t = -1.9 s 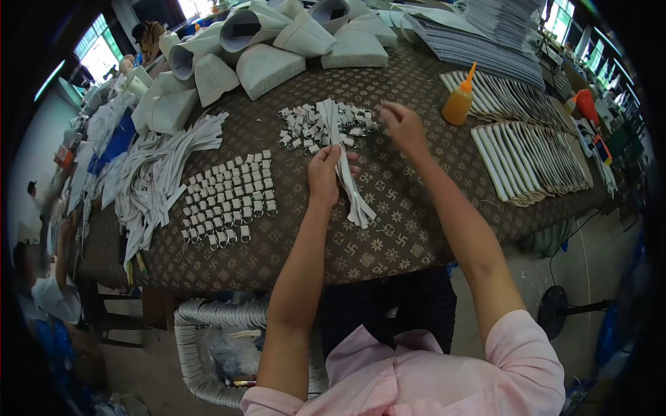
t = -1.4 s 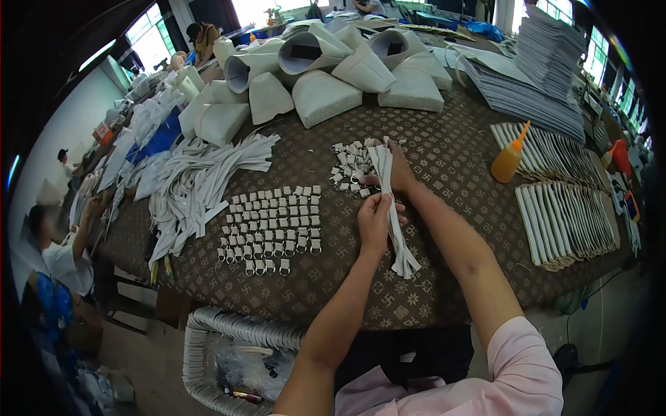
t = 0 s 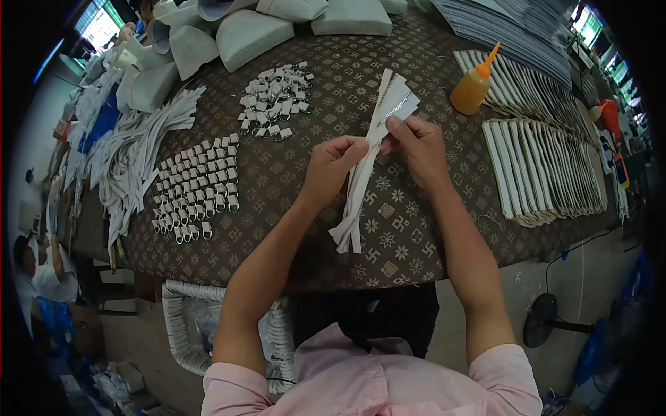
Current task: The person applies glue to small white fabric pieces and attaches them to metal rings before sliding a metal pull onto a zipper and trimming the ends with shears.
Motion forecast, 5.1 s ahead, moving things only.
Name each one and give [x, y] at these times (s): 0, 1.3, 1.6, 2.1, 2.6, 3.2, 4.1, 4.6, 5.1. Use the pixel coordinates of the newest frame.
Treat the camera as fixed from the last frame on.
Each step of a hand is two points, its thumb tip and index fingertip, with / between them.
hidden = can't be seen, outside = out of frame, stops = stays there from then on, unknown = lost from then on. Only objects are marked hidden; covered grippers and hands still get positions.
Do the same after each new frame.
bundle of white zippers: [367, 156] [387, 207] [390, 207] [391, 197] [415, 237] [433, 188] stops
white zipper: hidden [333, 163] [347, 176] [400, 171] [309, 159] [238, 119] [338, 211] [372, 233] [376, 233]
left hand: [361, 144]/[371, 143] [293, 114]/[318, 117] [332, 125]/[370, 139] [430, 173]/[425, 175] [246, 85]/[258, 93] [198, 66]/[210, 74] [245, 91]/[265, 98] [313, 169]/[320, 174] [310, 190]/[316, 190]
right hand: [391, 119]/[385, 133] [456, 214]/[445, 218] [451, 205]/[441, 209] [429, 197]/[429, 185] [504, 270]/[504, 260] [500, 198]/[503, 189] [385, 281]/[363, 273] [420, 274]/[405, 280] [442, 246]/[442, 242]

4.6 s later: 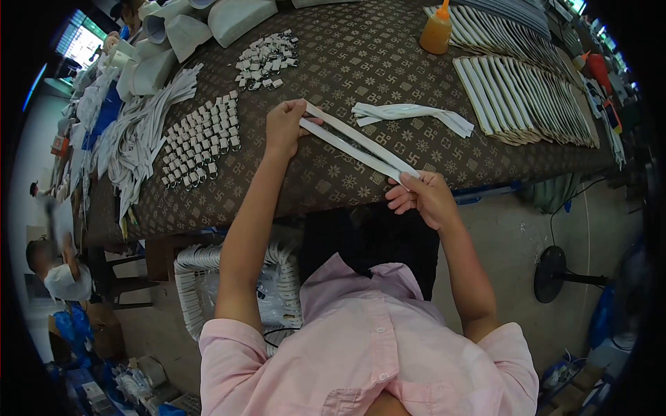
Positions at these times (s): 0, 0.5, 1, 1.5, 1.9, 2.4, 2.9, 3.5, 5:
white zipper: [356, 144] [359, 143] [374, 149] [376, 151] [372, 150] [373, 149] [377, 146] [373, 149] [338, 151]
left hand: [301, 100]/[308, 105] [299, 114]/[305, 116] [299, 126]/[304, 123] [300, 129]/[306, 126] [304, 135]/[303, 128] [303, 138]/[303, 128] [305, 143]/[306, 136] [300, 151]/[301, 145] [305, 140]/[306, 139]
right hand: [404, 174]/[393, 184] [421, 148]/[422, 147] [312, 127]/[312, 124] [314, 130]/[314, 127] [313, 134]/[313, 130] [313, 134]/[313, 131] [315, 143]/[315, 138] [312, 148]/[314, 142] [316, 139]/[317, 138]

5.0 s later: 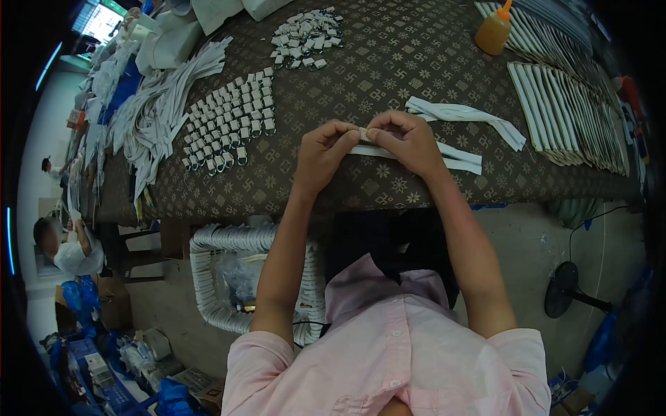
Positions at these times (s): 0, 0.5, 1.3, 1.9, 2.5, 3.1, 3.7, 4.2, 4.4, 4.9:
white zipper: [393, 152] [390, 152] [393, 152] [389, 152] [392, 154] [388, 142] [369, 95] [354, 33] [363, 56] [371, 66]
left hand: [358, 134]/[358, 133] [354, 126]/[359, 133] [356, 133]/[360, 133] [352, 128]/[353, 126] [330, 150]/[324, 138] [338, 125]/[336, 123] [324, 47]/[345, 41] outside outside outside
right hand: [370, 135]/[370, 133] [367, 135]/[367, 132] [369, 130]/[366, 128] [362, 131]/[361, 129] [362, 119]/[355, 112] [366, 119]/[360, 99] [352, 65]/[353, 28] [379, 102]/[365, 96] [378, 127]/[366, 120] [379, 139]/[365, 133]

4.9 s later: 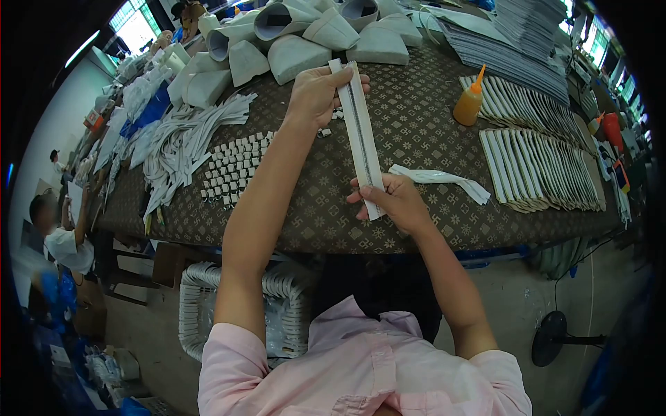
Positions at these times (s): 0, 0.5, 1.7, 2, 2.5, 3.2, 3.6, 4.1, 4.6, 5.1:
white zipper: [361, 139] [364, 138] [370, 123] [379, 159] [394, 152] [394, 158] [400, 132] [410, 145] [405, 155] [401, 174]
left hand: [351, 67]/[356, 71] [349, 61]/[360, 66] [376, 93]/[382, 95] [399, 123]/[373, 77] [407, 132]/[389, 86] [405, 128]/[409, 133] [410, 131]/[412, 131] [414, 140]/[414, 132] [420, 156]/[418, 144] [415, 151]/[415, 138]
right hand: [362, 189]/[354, 186] [366, 186]/[355, 192] [412, 140]/[407, 124] [407, 118]/[396, 116] [413, 123]/[406, 126] [423, 120]/[414, 122] [421, 122]/[425, 122] [430, 142]/[433, 140] [434, 158]/[436, 156] [428, 153]/[428, 144]

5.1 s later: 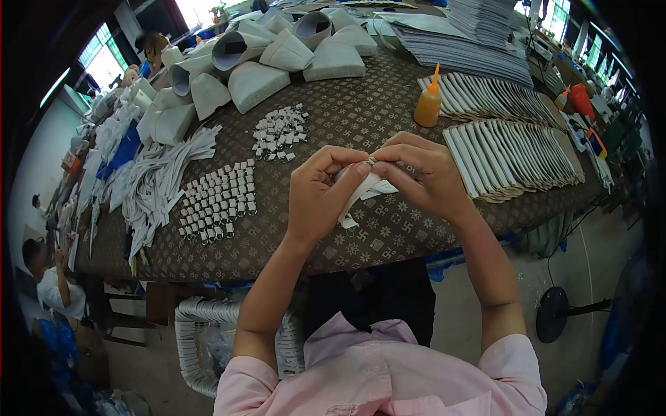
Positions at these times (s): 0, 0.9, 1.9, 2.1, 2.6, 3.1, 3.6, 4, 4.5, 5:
white zipper: [360, 191] [336, 197] [359, 199] [349, 196] [350, 196] [340, 192] stops
green-handled shears: [137, 260] [137, 260] [137, 260] [137, 260] [137, 260] [132, 256] [129, 267] [130, 273] [372, 239] [480, 242]
left hand: [366, 169]/[364, 156] [349, 164]/[351, 163] [353, 174]/[350, 174] [351, 179]/[350, 177] [317, 184]/[317, 180] [145, 255]/[142, 262] [119, 270]/[124, 278] [126, 294]/[134, 294] [324, 274]/[347, 281] [410, 236]/[409, 231]
right hand: [378, 169]/[377, 159] [358, 165]/[359, 163] [360, 168]/[361, 174] [359, 167]/[359, 174] [354, 164]/[356, 174] [370, 150]/[370, 147] [379, 158]/[381, 147] [319, 205]/[315, 191] [388, 289]/[344, 242] [448, 277]/[450, 248]

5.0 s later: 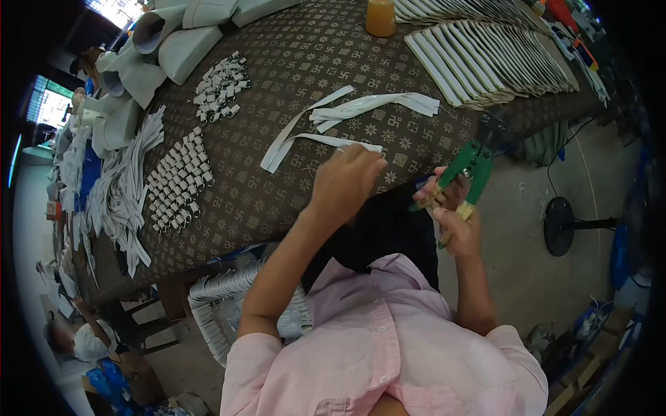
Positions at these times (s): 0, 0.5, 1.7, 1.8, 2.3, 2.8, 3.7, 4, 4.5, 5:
white zipper: [297, 130] [298, 129] [293, 133] [293, 133] [293, 133] [293, 133] [319, 97] [290, 107] [302, 110] [296, 97]
green-handled shears: [473, 161] [424, 175] [380, 190] [380, 188] [378, 190] [373, 193] [411, 120] stops
left hand: [382, 166]/[380, 160] [370, 166]/[376, 146] [339, 161]/[344, 164] [338, 160]/[343, 164] [335, 164]/[340, 168] [333, 166]/[337, 170] [312, 110]/[296, 114] [286, 102]/[282, 117] [276, 99]/[278, 117] [272, 97]/[278, 112]
right hand: [439, 211]/[436, 173] [416, 211]/[417, 198] [392, 223]/[396, 188] [392, 223]/[396, 187] [394, 226]/[397, 191] [387, 229]/[390, 194] [428, 149]/[440, 119] [378, 218]/[377, 208] [377, 177]/[372, 164] [379, 208]/[375, 201]

